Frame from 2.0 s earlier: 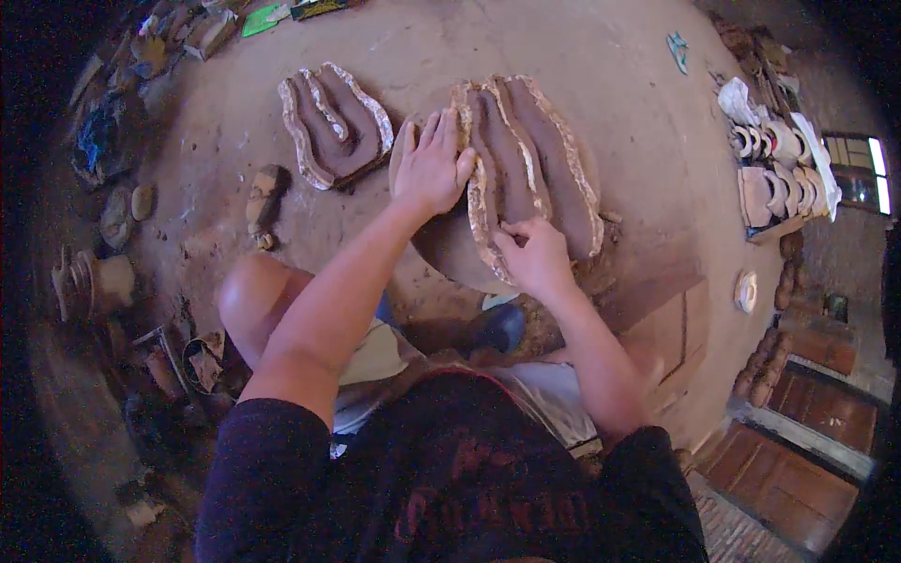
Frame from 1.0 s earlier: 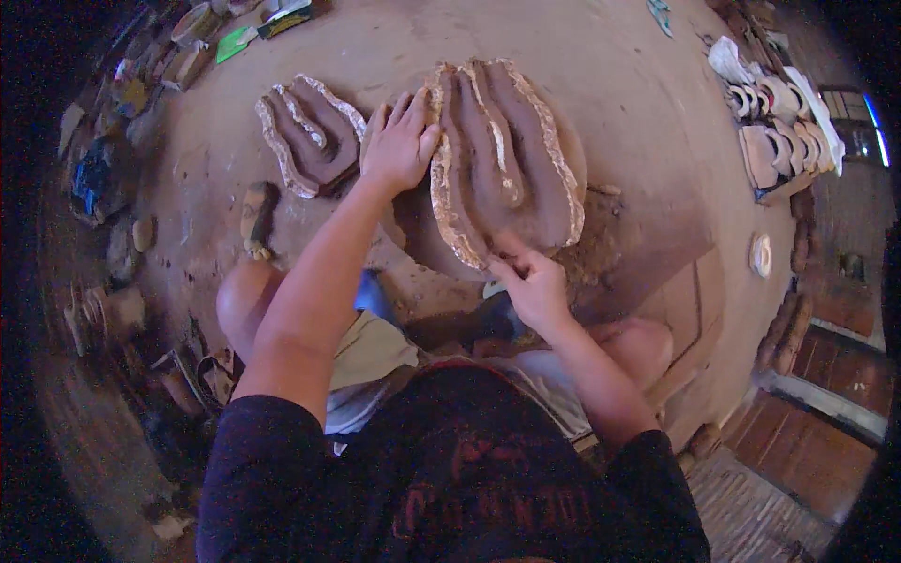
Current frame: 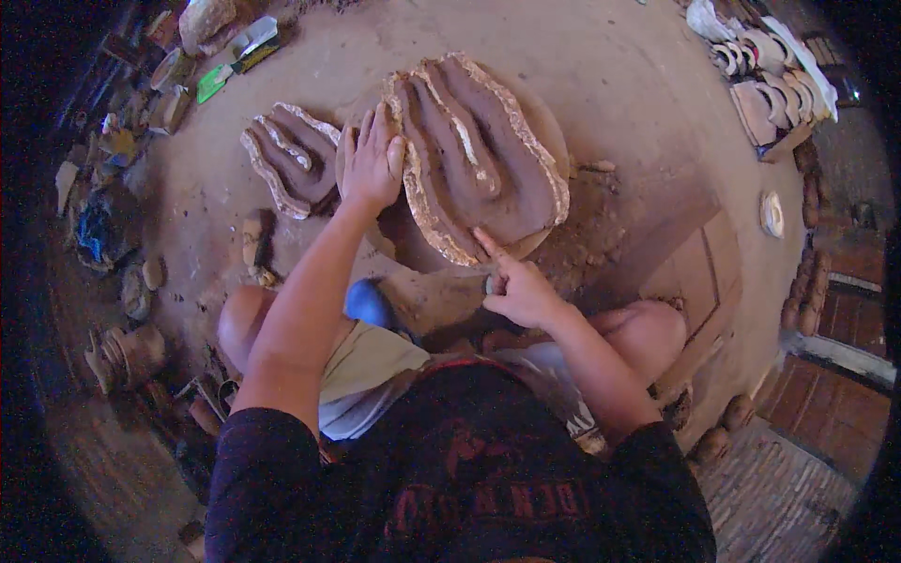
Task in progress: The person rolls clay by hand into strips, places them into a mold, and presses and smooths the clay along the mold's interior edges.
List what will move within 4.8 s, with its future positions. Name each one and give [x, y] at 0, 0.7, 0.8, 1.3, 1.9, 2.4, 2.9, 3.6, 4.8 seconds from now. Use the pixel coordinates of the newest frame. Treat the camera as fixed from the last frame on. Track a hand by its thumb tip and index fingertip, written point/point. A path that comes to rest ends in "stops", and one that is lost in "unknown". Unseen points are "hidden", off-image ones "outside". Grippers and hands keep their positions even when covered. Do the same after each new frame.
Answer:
large clay-lined plaster mold: [476, 159] [469, 164] [474, 166] [464, 169] [466, 185] [480, 201] [486, 213] [475, 209] [509, 199]
round turntable board: [466, 175] [452, 176] [464, 177] [463, 188] [467, 196] [479, 197] [484, 198] [478, 196] [484, 189]
left hand: [396, 140]/[379, 108] [399, 166]/[366, 140] [390, 150]/[356, 129] [356, 162]/[358, 152] [398, 227]/[368, 201] [434, 272]/[396, 245] [467, 296]/[420, 271] [426, 251]/[386, 229] [483, 252]/[443, 215]
right hand: [493, 299]/[480, 232] [525, 243]/[520, 262] [541, 242]/[535, 249] [511, 259]/[518, 222] [480, 253]/[485, 216] [485, 277]/[489, 225] [456, 303]/[447, 267] [461, 221]/[463, 204] [473, 146]/[446, 123]

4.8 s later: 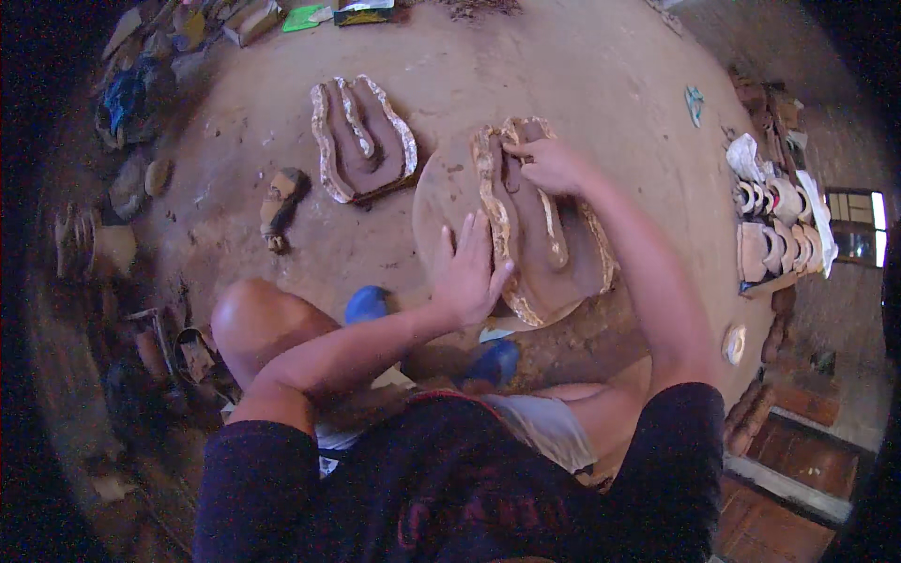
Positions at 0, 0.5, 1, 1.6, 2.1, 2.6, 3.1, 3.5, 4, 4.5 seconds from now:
large clay-lined plaster mold: [543, 221] [539, 218] [541, 222] [542, 219] [539, 230] [521, 239] [490, 197] [489, 208] [477, 206] [511, 280]
round turntable board: [512, 225] [507, 226] [507, 226] [507, 226] [507, 226] [529, 255] [495, 217] [495, 227] [481, 221] [512, 282]
piece of brown clay: hidden hidden hidden hidden hidden hidden hidden [621, 409] [644, 445] [570, 546]
left hand: [506, 262]/[481, 218] [495, 250]/[478, 205] [493, 241]/[479, 194] [492, 232]/[482, 186] [483, 222]/[482, 179] [490, 251]/[496, 210] [451, 211]/[457, 170] [461, 240]/[457, 188] [460, 238]/[451, 225] [525, 303]/[514, 306]
right hand: [528, 168]/[509, 147] [546, 268]/[528, 232] [545, 262]/[526, 215] [528, 245]/[521, 212] [538, 367]/[534, 310] [660, 431]/[667, 432] [645, 395]/[663, 412] [613, 408]/[634, 405] [635, 435]/[654, 441] [570, 544]/[577, 551]

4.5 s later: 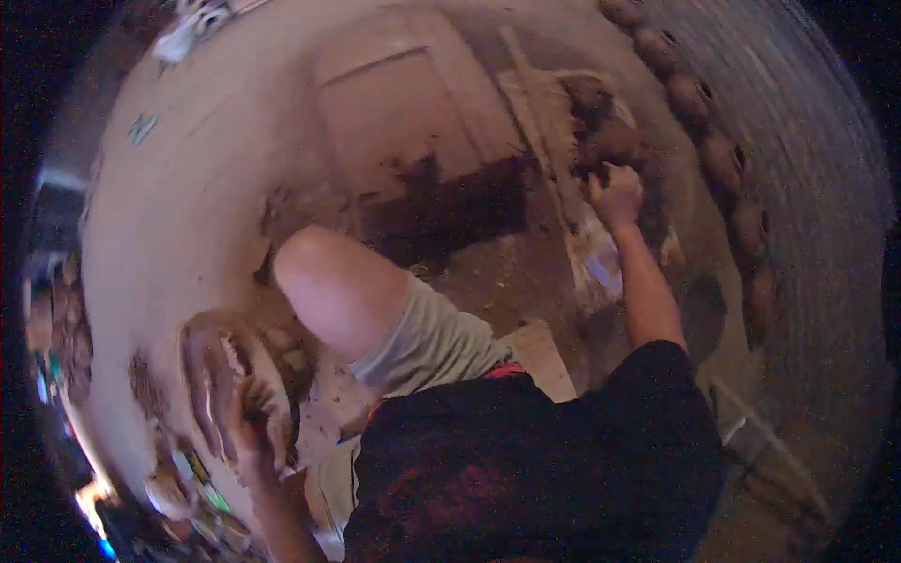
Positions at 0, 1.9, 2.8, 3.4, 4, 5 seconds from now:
large clay-lined plaster mold: [232, 391] [219, 356] [173, 414] stops
round turntable board: [237, 383] [233, 349] [199, 402] stops
piece of brown clay: [597, 177] hidden hidden hidden [140, 407] [167, 436]
left hand: [234, 389]/[250, 378] [180, 415]/[189, 414] [113, 373]/[127, 342] [118, 418]/[115, 352] [117, 416]/[111, 381] [148, 439]/[145, 414]
right hand: [593, 179]/[608, 165] [368, 135]/[394, 134] [206, 160]/[207, 152] [118, 343]/[133, 331] [123, 397]/[122, 376] [132, 428]/[140, 429]

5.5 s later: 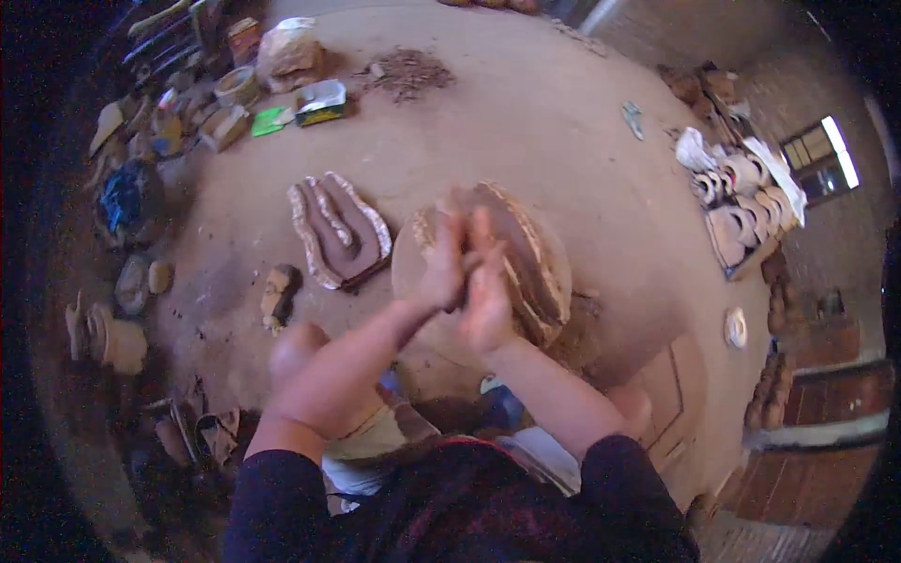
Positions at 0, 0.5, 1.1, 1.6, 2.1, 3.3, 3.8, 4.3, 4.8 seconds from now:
piece of brown clay: [466, 274] [474, 260] [461, 259] [441, 230] [442, 242] [457, 261] [463, 269] [474, 276] [488, 286]
left hand: [483, 225]/[475, 198] [470, 233]/[471, 196] [461, 215]/[444, 181] [417, 215]/[423, 217] [416, 225]/[423, 232] [434, 222]/[431, 220] stops
right hand: [519, 228]/[490, 210] [512, 225]/[473, 206] [473, 231]/[449, 219] [449, 213]/[452, 210] [434, 224]/[443, 227] [455, 256]/[462, 255] [465, 267]/[470, 263] [477, 276]/[483, 272] [490, 286]/[495, 287]

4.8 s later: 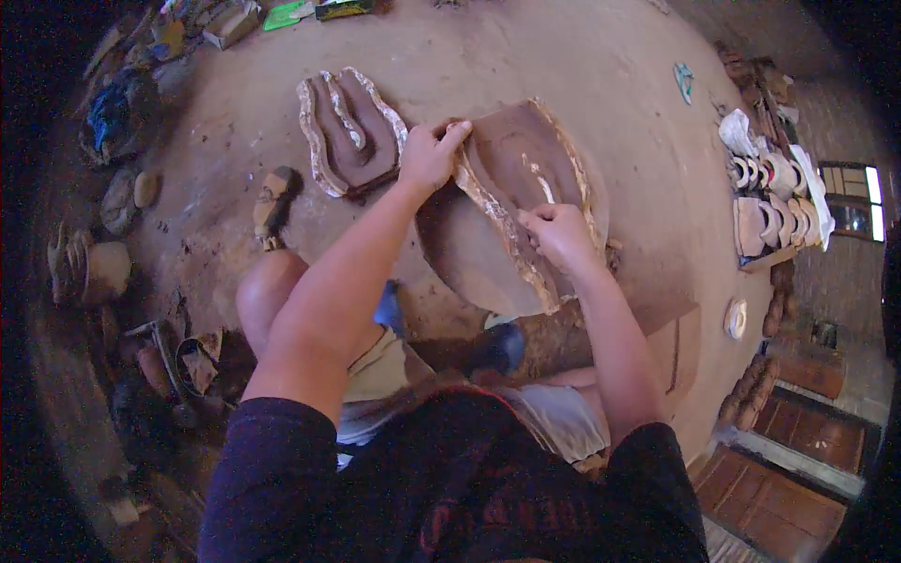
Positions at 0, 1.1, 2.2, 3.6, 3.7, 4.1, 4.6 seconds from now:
piece of brown clay: [518, 217] [517, 238] [512, 238] hidden hidden hidden hidden
left hand: [469, 127]/[461, 129] [459, 119]/[454, 119] [452, 117]/[448, 117] [454, 122]/[450, 125] stops
right hand: [521, 218]/[525, 220] [536, 264]/[539, 256] [552, 302]/[558, 296] [498, 184]/[503, 182] [497, 182]/[500, 179] [516, 224]/[524, 223] [525, 239]/[528, 239]

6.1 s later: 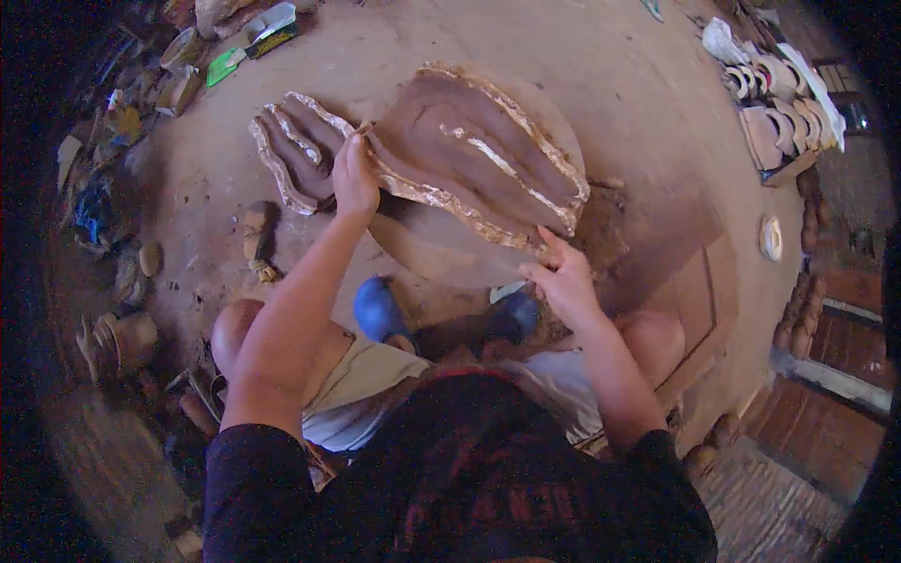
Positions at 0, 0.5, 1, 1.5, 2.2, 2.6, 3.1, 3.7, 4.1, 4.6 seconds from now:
large clay-lined plaster mold: [476, 160] [474, 155] [473, 155] [474, 158] [475, 159] [474, 155] [464, 146] [457, 149] [466, 165] [481, 171]
round turntable board: [474, 183] [474, 183] [474, 183] [474, 183] [474, 183] [474, 183] [463, 177] [458, 171] [468, 171] [469, 174]
left hand: [354, 138]/[368, 132] [360, 127]/[368, 122] [361, 124]/[373, 128] [359, 122]/[373, 127] [357, 124]/[366, 122] [356, 135]/[364, 130] [351, 161]/[359, 147] [371, 214]/[369, 192] [377, 247]/[421, 246] [443, 221]/[481, 245]
right hand: [524, 265]/[537, 232] [531, 232]/[529, 217] [529, 250]/[534, 238] [530, 241]/[534, 227] [525, 272]/[536, 242] [502, 263]/[511, 212] [467, 236]/[481, 188] [426, 236]/[422, 183] [407, 227]/[402, 198] [503, 251]/[515, 241]

